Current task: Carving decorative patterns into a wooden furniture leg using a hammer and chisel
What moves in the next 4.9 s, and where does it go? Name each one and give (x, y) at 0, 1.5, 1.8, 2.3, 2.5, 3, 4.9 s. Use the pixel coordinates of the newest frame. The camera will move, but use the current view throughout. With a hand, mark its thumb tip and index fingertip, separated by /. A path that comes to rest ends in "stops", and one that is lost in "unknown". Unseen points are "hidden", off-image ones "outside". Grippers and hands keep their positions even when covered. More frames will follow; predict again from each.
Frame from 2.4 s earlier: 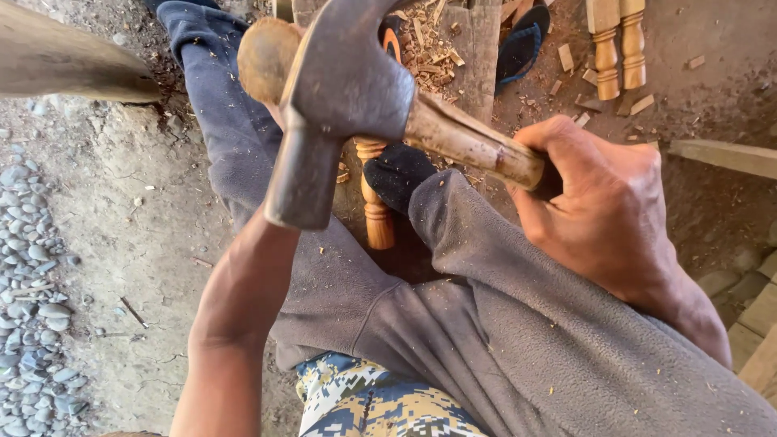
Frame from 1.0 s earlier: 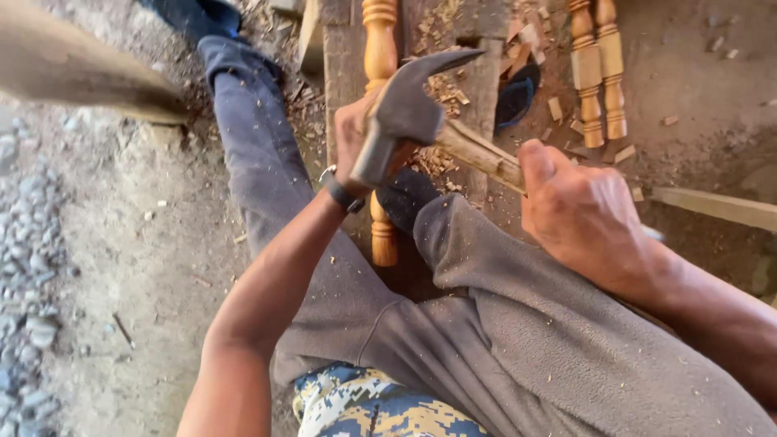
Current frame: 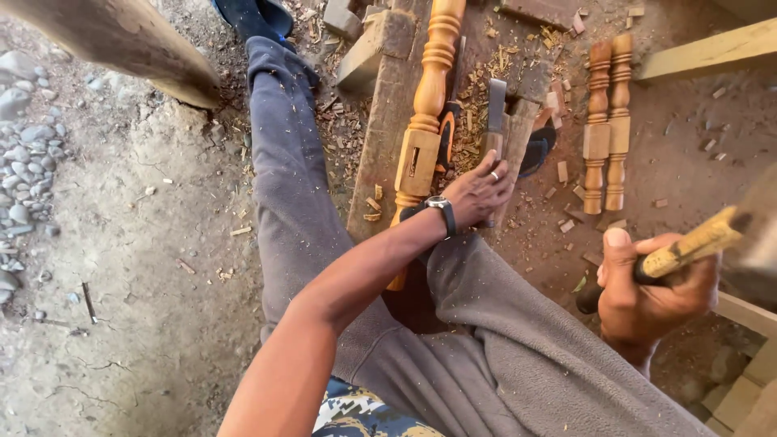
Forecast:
claw hammer with wooden handle: (692, 246) (660, 229) (683, 212) (695, 210) (679, 213) (666, 211) (573, 194)
narrow chisel with orange and black handle: (449, 112) (449, 112) (460, 107) (488, 99) (453, 114) (451, 111) (433, 187)
left hand: (485, 201)/(511, 184) (443, 182)/(445, 152) (447, 152)/(449, 140) (484, 109)/(458, 78) (460, 113)/(445, 114) (480, 105)/(459, 116) (486, 186)/(473, 184)
right hand: (626, 231)/(651, 250) (598, 234)/(622, 247) (605, 232)/(636, 245) (608, 232)/(638, 243) (600, 231)/(631, 244) (595, 232)/(626, 245) (589, 227)/(601, 231)

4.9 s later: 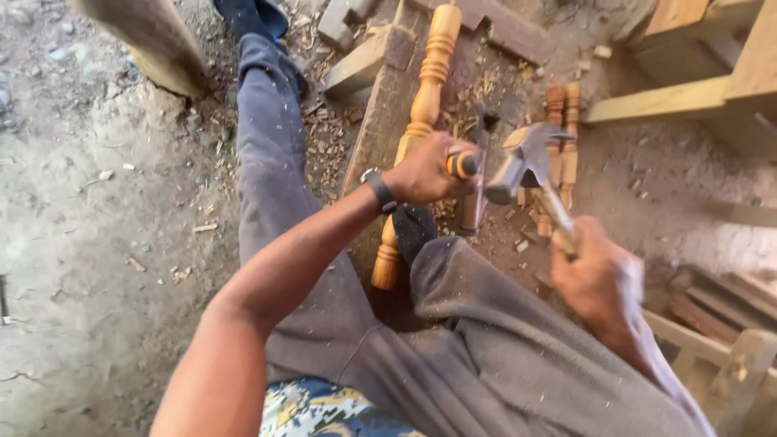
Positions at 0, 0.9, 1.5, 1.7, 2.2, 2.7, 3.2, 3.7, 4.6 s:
claw hammer with wooden handle: (549, 200) (563, 210) (569, 215) (569, 215) (565, 213) (560, 211) (683, 203) (671, 150) (569, 200)
narrow chisel with orange and black handle: (447, 164) (407, 240) (366, 157) (364, 168) (417, 76) (448, 97) (452, 117) (452, 138) (436, 207)
left hand: (478, 182)/(466, 178) (425, 284)/(415, 278) (423, 155)/(404, 152) (409, 173)/(394, 173) (463, 68)/(452, 70) (499, 91)/(479, 102) (495, 122)/(477, 126) (493, 143)/(473, 146) (483, 198)/(455, 208)
right hand: (560, 232)/(570, 235) (534, 249)/(548, 259) (537, 253)/(553, 264) (540, 255)/(553, 266) (537, 253)/(551, 264) (535, 253)/(549, 261) (632, 215)/(644, 217) (638, 174)/(659, 181) (529, 238)/(542, 245)

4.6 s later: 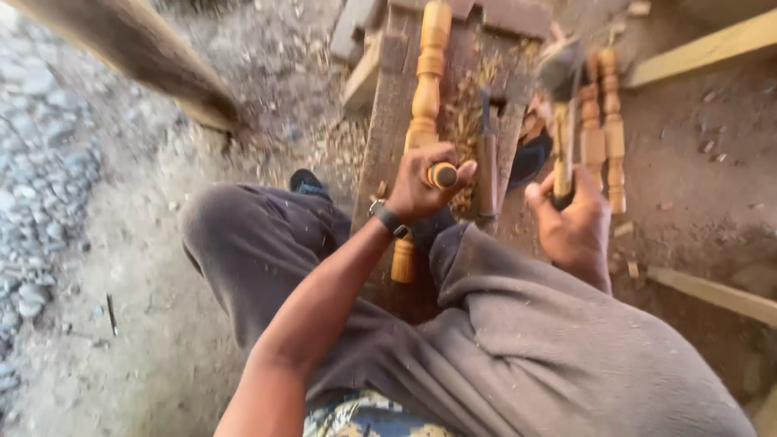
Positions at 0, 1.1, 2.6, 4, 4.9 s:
claw hammer with wooden handle: (563, 140) (559, 129) (604, 114) (519, 122) (560, 101)
narrow chisel with orange and black handle: (432, 175) (425, 66) (430, 98) (426, 88) (429, 96)
left hand: (471, 154)/(450, 171) (461, 46)/(444, 63) (458, 83)/(451, 84) (460, 77)/(452, 83) (463, 85)/(453, 87)
right hand: (531, 188)/(544, 191) (530, 174)/(545, 177) (530, 68)/(556, 66) (506, 156)/(520, 154) (559, 78)/(570, 91)

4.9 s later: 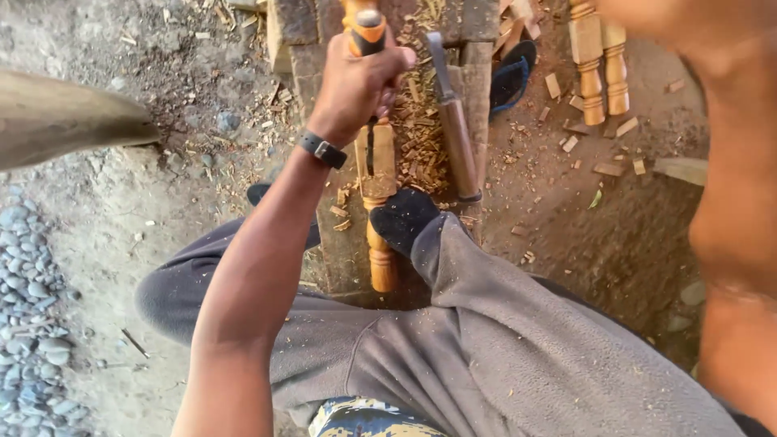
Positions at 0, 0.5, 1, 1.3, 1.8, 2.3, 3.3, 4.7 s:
claw hammer with wooden handle: (550, 71) (589, 43) (526, 115) (546, 131) (522, 148) (525, 144) (509, 139) (592, 162)
narrow chisel with orange and black handle: (369, 83) (376, 83) (369, 70) (366, 126) (332, 155) (334, 155) (375, 150) (343, 166)
left hand: (412, 55)/(399, 61) (415, 63)/(404, 69) (419, 42)/(397, 54) (389, 155)/(378, 128) (375, 139)/(350, 156) (384, 153)/(368, 174) (418, 162)/(413, 164) (377, 158)/(331, 101)
right hand: (548, 20)/(566, 37) outside (498, 166)/(515, 163) (512, 178)/(525, 177) (496, 191)/(510, 190) (500, 196)/(512, 191) (559, 184)/(567, 162) (545, 213)/(566, 221)

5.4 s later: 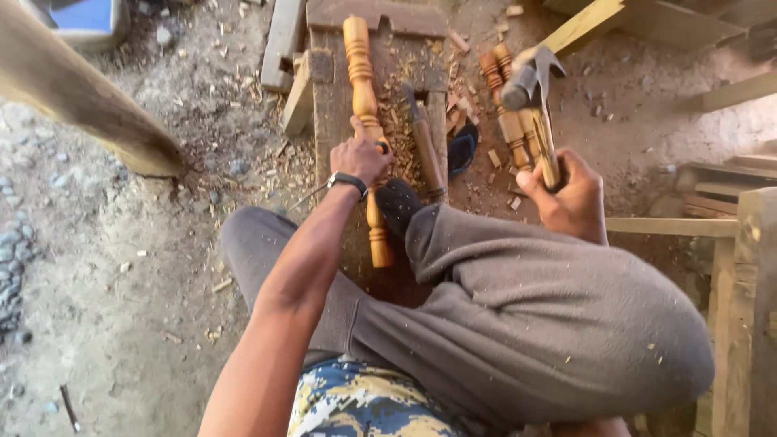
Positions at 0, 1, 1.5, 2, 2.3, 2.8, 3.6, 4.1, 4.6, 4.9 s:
claw hammer with wooden handle: (543, 134) (528, 148) (525, 174) (479, 257) (464, 258) (452, 250) (448, 261) (441, 244) (455, 282) (456, 281)
narrow chisel with orange and black handle: (346, 170) (408, 204) (394, 193) (387, 199) (385, 207) (384, 201) (391, 180) (381, 209) (384, 209) (386, 204)
left hand: (388, 147)/(351, 115) (437, 231)/(445, 223) (428, 209)/(407, 206) (417, 215)/(404, 216) (409, 228)/(400, 224) (403, 228)/(401, 225) (420, 182)/(402, 188) (406, 242)/(398, 236) (404, 228)/(398, 224) (411, 215)/(399, 216)
right hand: (524, 171)/(538, 176) (521, 176)/(525, 177) (506, 204)/(509, 197) (469, 242)/(479, 234) (455, 242)/(466, 237) (449, 248)/(458, 243) (458, 243)/(450, 242) (445, 234)/(455, 234) (438, 248)/(457, 252) (451, 247)/(457, 252)

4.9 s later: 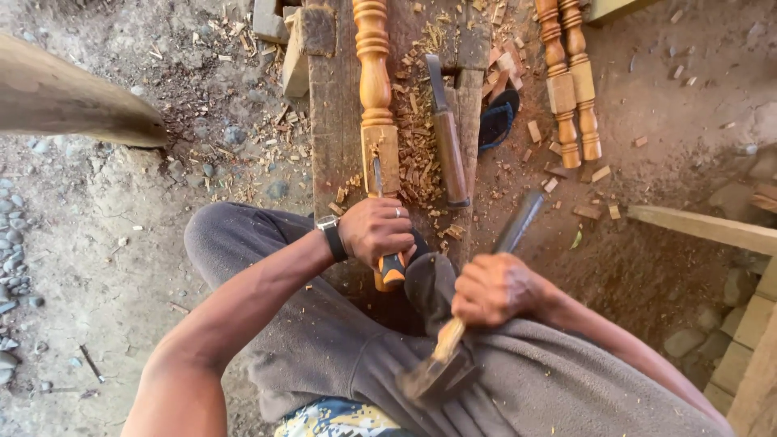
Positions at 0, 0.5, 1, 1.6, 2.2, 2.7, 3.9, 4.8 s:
claw hammer with wooden handle: (459, 322) (460, 292) (472, 302) (478, 318) (466, 320) (463, 277) (464, 283) (470, 240)
narrow chisel with orange and black handle: (385, 225) (392, 209) (385, 235) (395, 231) (390, 224) (391, 221) (316, 124) (363, 179)
left hand: (414, 241)/(400, 239) (423, 200)/(408, 206) (418, 270)/(405, 262) (429, 253)/(414, 249) (417, 247)/(407, 241) (424, 225)/(408, 227) (340, 110)/(339, 122) (393, 174)/(385, 174)
right hand: (457, 282)/(465, 282) (469, 267)/(473, 269) (474, 288)/(478, 275) (478, 284)/(485, 278) (464, 279)/(477, 278) (466, 262)/(480, 265) (472, 260)/(476, 267) (469, 255)/(482, 245)

